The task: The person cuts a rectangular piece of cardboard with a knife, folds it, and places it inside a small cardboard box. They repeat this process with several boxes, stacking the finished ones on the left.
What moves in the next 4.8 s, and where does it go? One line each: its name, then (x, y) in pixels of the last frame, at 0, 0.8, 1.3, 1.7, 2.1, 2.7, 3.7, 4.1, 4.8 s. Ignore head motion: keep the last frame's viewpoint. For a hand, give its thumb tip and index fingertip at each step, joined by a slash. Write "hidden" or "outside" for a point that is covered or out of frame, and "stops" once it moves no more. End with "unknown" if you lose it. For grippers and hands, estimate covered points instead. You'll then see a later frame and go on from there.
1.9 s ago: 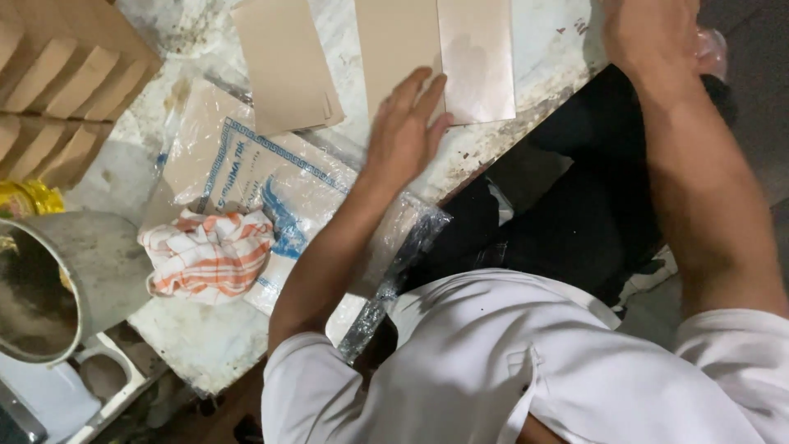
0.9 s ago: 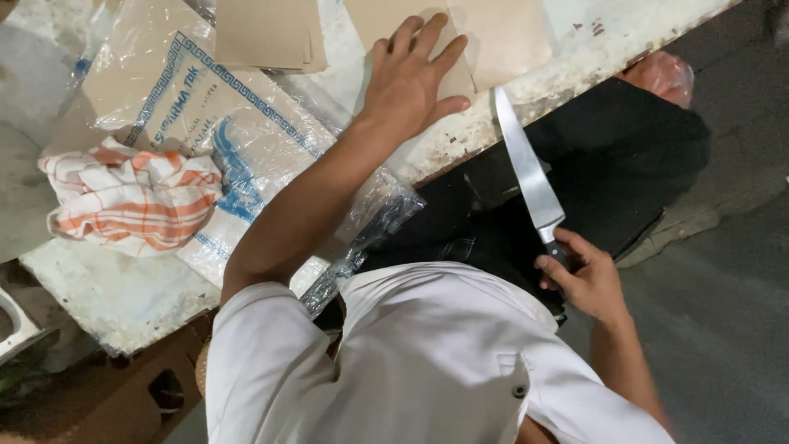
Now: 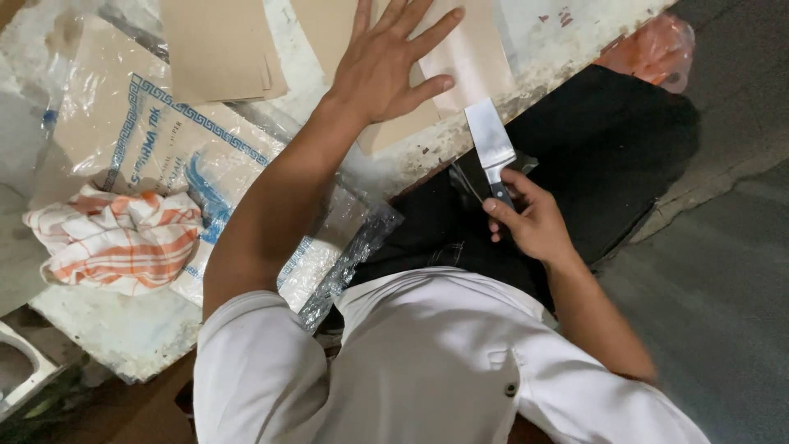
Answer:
black-handled kitchen knife: (491, 138) (503, 100) (508, 109) (508, 150) (503, 162) (506, 120) (509, 107) (530, 86) (591, 6)
brown wrapping paper sheet: (413, 62) (410, 47) (405, 44) (410, 64) (408, 70) (407, 63) (413, 84) (406, 85) (394, 99)
brown paper strip: hidden hidden hidden hidden hidden hidden hidden (462, 110) (449, 102)
left hand: (453, 77)/(459, 12) (450, 80)/(464, 18) (450, 82)/(463, 22) (457, 122)/(475, 67) (485, 112)/(507, 51) (477, 102)/(499, 51) (483, 108)/(498, 13) (481, 107)/(497, 15) (465, 59)/outside
right hand: (488, 203)/(495, 177) (495, 168)/(498, 154) (501, 181)/(506, 172) (496, 225)/(499, 214) (490, 235)/(488, 214) (483, 192)/(488, 197) (482, 181)/(483, 160) (502, 179)/(506, 169) (581, 86)/(606, 45)

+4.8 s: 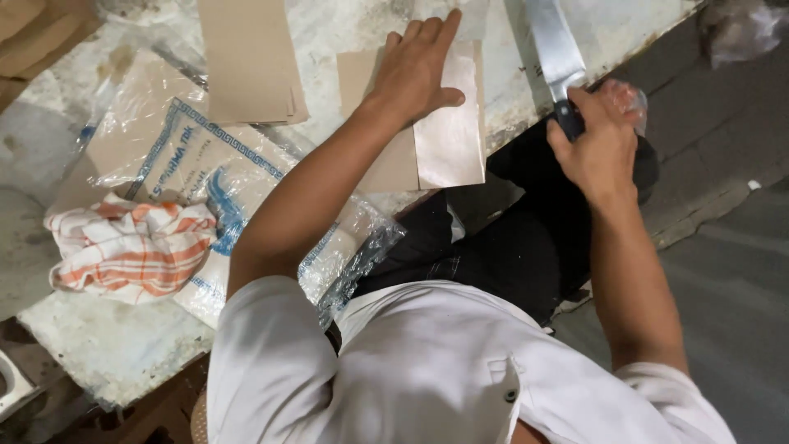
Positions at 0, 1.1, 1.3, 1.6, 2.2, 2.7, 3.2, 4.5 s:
black-handled kitchen knife: (558, 55) (565, 86) stops
brown wrapping paper sheet: (401, 130) (405, 126) (449, 119) (459, 131) (449, 124) (452, 128) (456, 128) (452, 113)
brown paper strip: (449, 130) (448, 126) (387, 87) (349, 86) (255, 83) stops
left hand: (460, 100)/(456, 12) (444, 77)/(454, 32) (379, 40)/outside unknown
right hand: (555, 122)/(572, 91) (485, 161)/(511, 145) (478, 170)/(504, 152) (538, 156)/(552, 143) (506, 154)/(503, 161) (511, 156)/(502, 166) (501, 165)/(499, 166) (497, 143)/(499, 125)

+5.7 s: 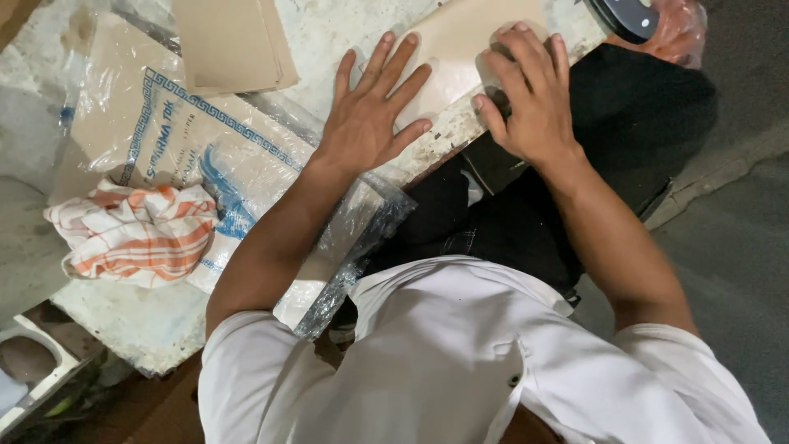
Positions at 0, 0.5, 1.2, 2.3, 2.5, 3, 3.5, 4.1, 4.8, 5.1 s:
black-handled kitchen knife: (620, 15) (620, 15) (620, 15) (620, 15) (620, 15) (620, 15) outside (641, 73) (545, 172) (513, 154)
brown wrapping paper sheet: (459, 59) (443, 51) (410, 82) (422, 90) (427, 117) (448, 164) (415, 93) (450, 16) (513, 17) (516, 20)
left hand: (432, 120)/(430, 66) (433, 124)/(430, 66) (429, 125)/(427, 70) (372, 123)/(381, 87) (375, 114)/(381, 87) (460, 137)/(445, 68) (433, 49)/(419, 19) (463, 81)/(448, 70) (488, 115)/(475, 108) (494, 63)/outside
right hand: (477, 95)/(486, 59) (420, 106)/(417, 52) (491, 17)/outside (448, 57)/outside (448, 63)/outside (559, 72)/(677, 19) (574, 35)/outside (627, 143)/(638, 122) (569, 233)/(577, 206) (531, 222)/(527, 211)

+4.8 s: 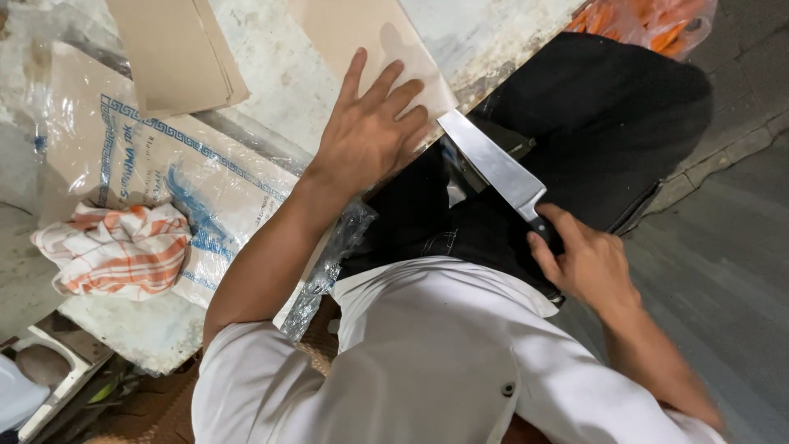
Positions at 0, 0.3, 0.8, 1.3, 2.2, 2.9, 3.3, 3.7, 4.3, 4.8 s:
black-handled kitchen knife: (503, 175) (469, 158) (450, 129) (443, 125) (460, 166) (508, 82) (495, 120) (533, 64) outside outside
brown wrapping paper sheet: (376, 55) (361, 68) (352, 44) (328, 33) (333, 126) (345, 48) (337, 151) stops
brown paper strip: hidden hidden hidden hidden hidden hidden (388, 84) (261, 77) (131, 62) (121, 98)
left hand: (432, 123)/(421, 114) (434, 67)/(376, 1) (447, 87)/(403, 3) (447, 92)/(404, 3) (434, 96)/(415, 13) (433, 91)/outside (404, 62)/outside (279, 34)/outside (150, 1)/outside (321, 83)/(286, 27)
right hand: (534, 235)/(542, 207) (494, 226)/(492, 213) (455, 183)/(447, 177) (447, 180)/(442, 175) (458, 219)/(451, 212) (491, 162)/(486, 149) (492, 196)/(484, 186) (537, 160)/(555, 103) outside outside

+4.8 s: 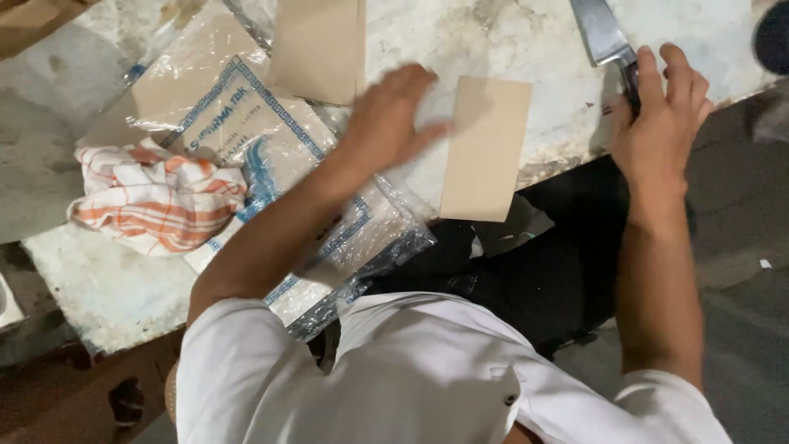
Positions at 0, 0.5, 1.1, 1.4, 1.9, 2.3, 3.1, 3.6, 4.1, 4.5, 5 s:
black-handled kitchen knife: (609, 39) (608, 58) stops
brown wrapping paper sheet: (486, 148) (480, 135) (289, 36) (273, 48) (307, 61) (335, 37) outside outside stops
small cardboard box: hidden hidden hidden hidden hidden hidden outside outside (466, 21) (427, 42) (458, 45)
left hand: (450, 125)/(438, 77) (447, 173)/(466, 169) (252, 17)/(240, 40) (248, 45)/(232, 54) (245, 41)/(192, 38) (345, 39)/outside (389, 9)/outside (446, 50)/outside (447, 78)/(451, 26) outside/(357, 22) outside
right hand: (621, 95)/(642, 53) (575, 189)/(571, 179) (541, 207)/(527, 202) (537, 203)/(524, 200) (534, 204)/(521, 201) (529, 205)/(518, 198) outside outside (482, 94)/(524, 46) (476, 90)/(492, 72) (526, 98)/(528, 91)

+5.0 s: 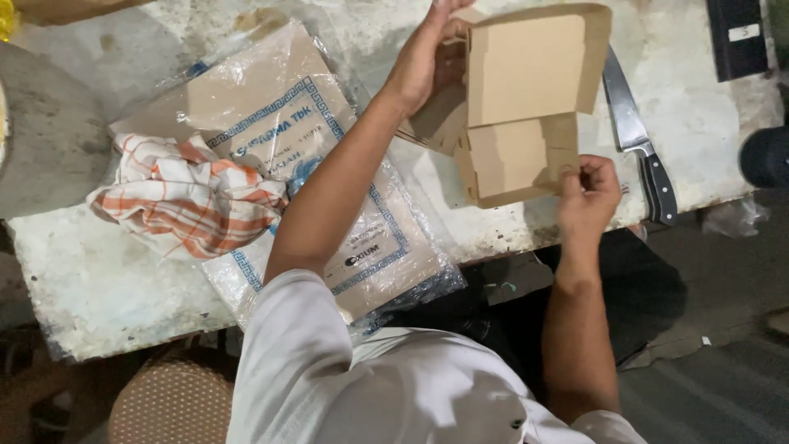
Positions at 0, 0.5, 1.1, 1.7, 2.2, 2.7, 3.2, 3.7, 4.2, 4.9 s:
brown wrapping paper sheet: (438, 117) (451, 66) (435, 49) (527, 119) (560, 165) (576, 174) (557, 172) (544, 173) (552, 174) hidden
small cardboard box: (528, 113) (639, 98) (611, 101) (583, 127) (591, 125) (592, 128) (571, 137) (566, 140) (562, 138) (564, 171)
left hand: outside/(476, 4) (455, 98)/(423, 15) (418, 23)/(406, 51) (492, 72)/(518, 78) (567, 143)/(577, 126) (568, 199)/(563, 170) (508, 231)/(498, 200) (505, 222)/(494, 193) (529, 86)/(527, 49) (528, 211)/(545, 186)
right hand: (569, 168)/(574, 163) (616, 182)/(633, 185) (617, 184)/(626, 183) (622, 194)/(627, 189) (644, 204)/(626, 184) (627, 206)/(601, 192) (603, 192)/(608, 187) (577, 196)/(588, 181) (575, 216)/(637, 189) (588, 225)/(630, 204)

